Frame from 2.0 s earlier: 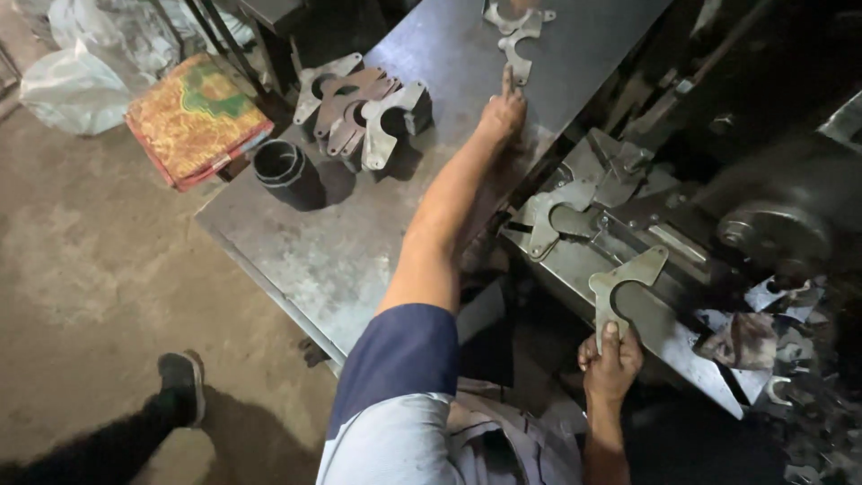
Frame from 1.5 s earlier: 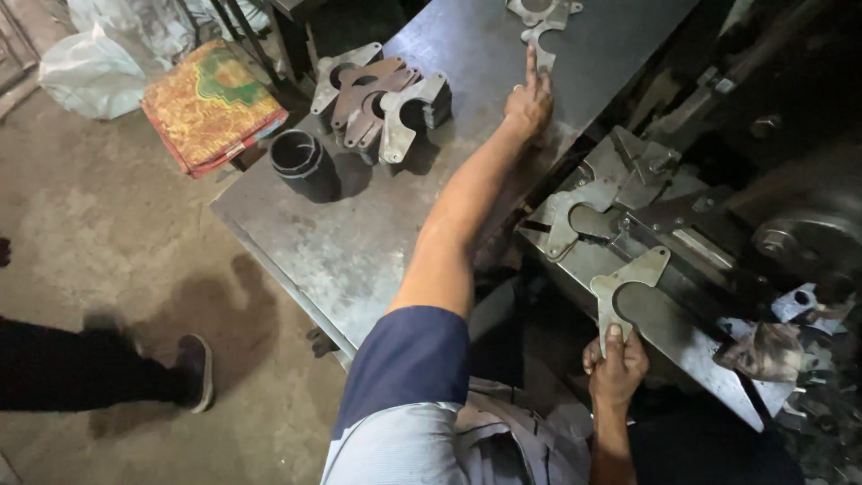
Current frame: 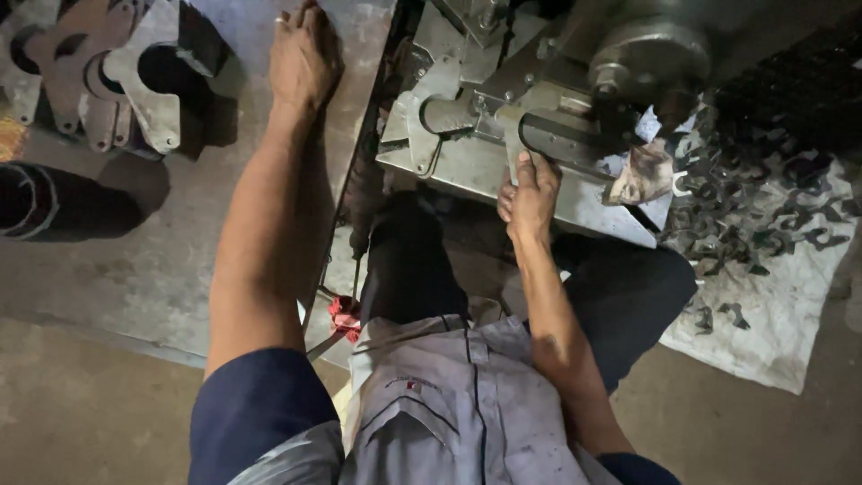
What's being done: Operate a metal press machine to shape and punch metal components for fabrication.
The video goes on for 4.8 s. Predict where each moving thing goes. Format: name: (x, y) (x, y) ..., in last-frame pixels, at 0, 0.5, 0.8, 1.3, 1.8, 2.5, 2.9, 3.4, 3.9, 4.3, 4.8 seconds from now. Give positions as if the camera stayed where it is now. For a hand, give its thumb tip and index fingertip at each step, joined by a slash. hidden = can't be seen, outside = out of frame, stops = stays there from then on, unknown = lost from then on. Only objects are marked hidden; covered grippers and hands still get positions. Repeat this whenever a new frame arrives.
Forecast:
grey Y-shaped metal plate: (519, 121) (516, 111) (514, 112) (534, 133) (534, 146) (590, 131) (586, 124) (577, 135) hidden hidden hidden
grey Y-shaped metal plate: (416, 108) (416, 108) (416, 108) (416, 108) (416, 108) (416, 108) (418, 117) (422, 118) (496, 147) (510, 136) (509, 124)
left hand: (326, 29)/(320, 17) (323, 25)/(319, 12) (329, 35)/(322, 16) (489, 148)/(513, 119) (531, 141)/(536, 138) (501, 179)/(504, 171) (410, 98)/(395, 100) (399, 93)/(392, 100) (491, 144)/(479, 158) (511, 119)/(496, 141) (493, 162)/(483, 168)
right hand: (522, 151)/(515, 150) (524, 147)/(514, 156) (521, 148)/(514, 152) (583, 142)/(527, 147) (583, 188)/(570, 173) (583, 172)/(580, 160) (579, 174)/(572, 156) (580, 156)/(619, 136) (679, 183)/(686, 170) (538, 180)/(520, 182) (517, 164)/(505, 170)

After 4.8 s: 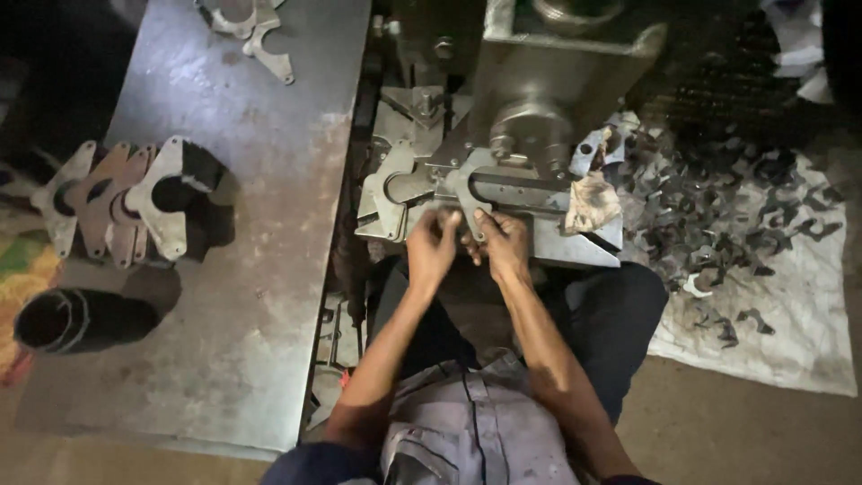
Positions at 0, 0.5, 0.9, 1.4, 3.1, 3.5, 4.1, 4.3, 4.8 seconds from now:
grey Y-shaped metal plate: (465, 182) (483, 190) (479, 211) (513, 182) (474, 158) (616, 182) hidden hidden hidden
grey Y-shaped metal plate: (382, 183) (382, 183) (382, 183) (382, 183) hidden (417, 192) (421, 174) (427, 175) (428, 161)
left hand: (456, 217)/(449, 224) (474, 216)/(468, 189) (477, 198)/(481, 187) (467, 231)/(473, 221) unknown
right hand: (478, 213)/(470, 221) (542, 206)/(504, 219) (521, 240)/(521, 239) (516, 211)/(512, 206) (500, 195)/(514, 162) (596, 188)/(599, 188) (460, 222)/(448, 228) (452, 214)/(445, 226) (451, 192)/(448, 183)

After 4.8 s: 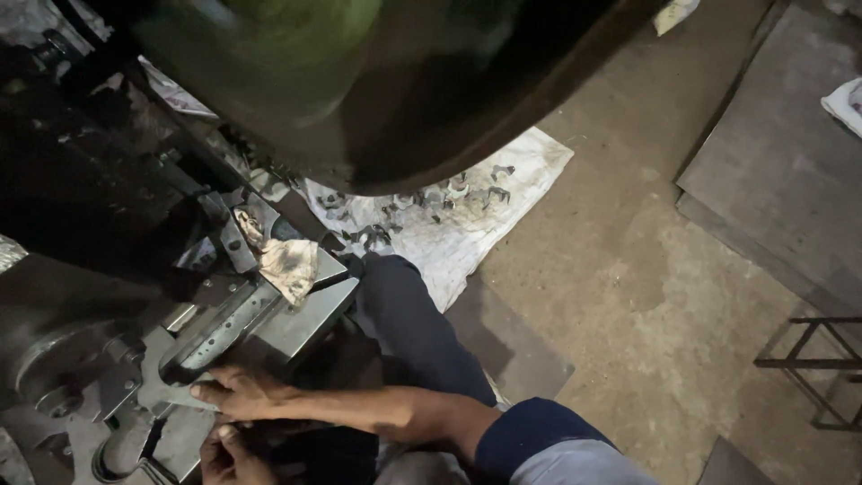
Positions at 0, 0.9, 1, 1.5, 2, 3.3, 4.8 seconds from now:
grey Y-shaped metal plate: (158, 377) (159, 361) (160, 357) (156, 373) (178, 345) (222, 345) (207, 312)
grey Y-shaped metal plate: (89, 442) (89, 442) (89, 442) (89, 442) (89, 442) (89, 442) (126, 433)
left hand: (228, 427)/(230, 424) (309, 401)/(309, 396) (311, 394)/(318, 399) (334, 392)/(329, 395) (343, 360)/(351, 365) (183, 357)/(187, 339) (145, 435)/(104, 445)
right hand: (192, 394)/(190, 380) (193, 379)/(192, 371) (195, 375)/(193, 371) (199, 385)/(199, 374) (218, 346)/(227, 358) (244, 339)/(239, 341) (270, 312)/(238, 313)

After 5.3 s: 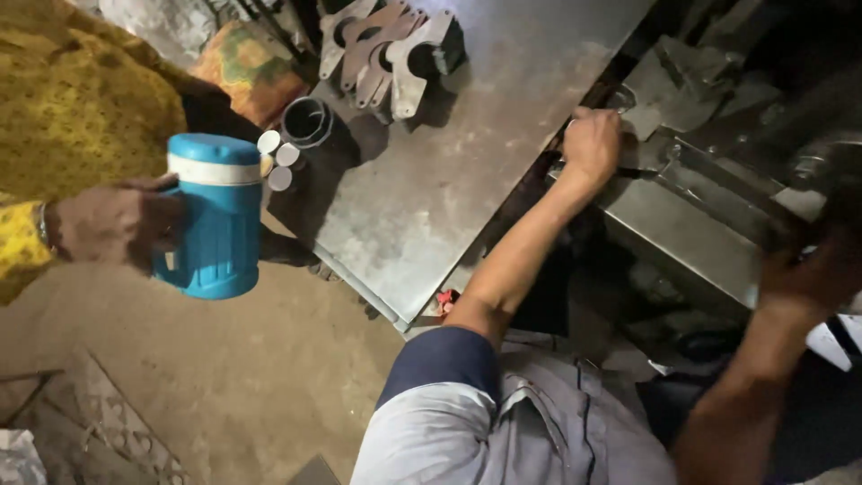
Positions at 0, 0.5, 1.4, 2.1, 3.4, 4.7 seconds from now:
grey Y-shaped metal plate: (781, 209) outside hidden hidden hidden hidden
grey Y-shaped metal plate: (613, 135) (700, 186) (710, 169) (727, 207) (794, 194) hidden
grey Y-shaped metal plate: hidden (607, 132) (607, 132) (607, 132) (601, 155) (664, 243)
left hand: (599, 121)/(595, 124) (692, 180)/(663, 188) (655, 230)/(647, 225) (707, 181)/(712, 179) (587, 127)/(580, 135) (658, 250)/(636, 242)
right hand: (800, 238)/(819, 222) outside (708, 208)/(687, 214) (796, 233)/(782, 202) (771, 234)/(790, 210) (675, 277)/(659, 277)

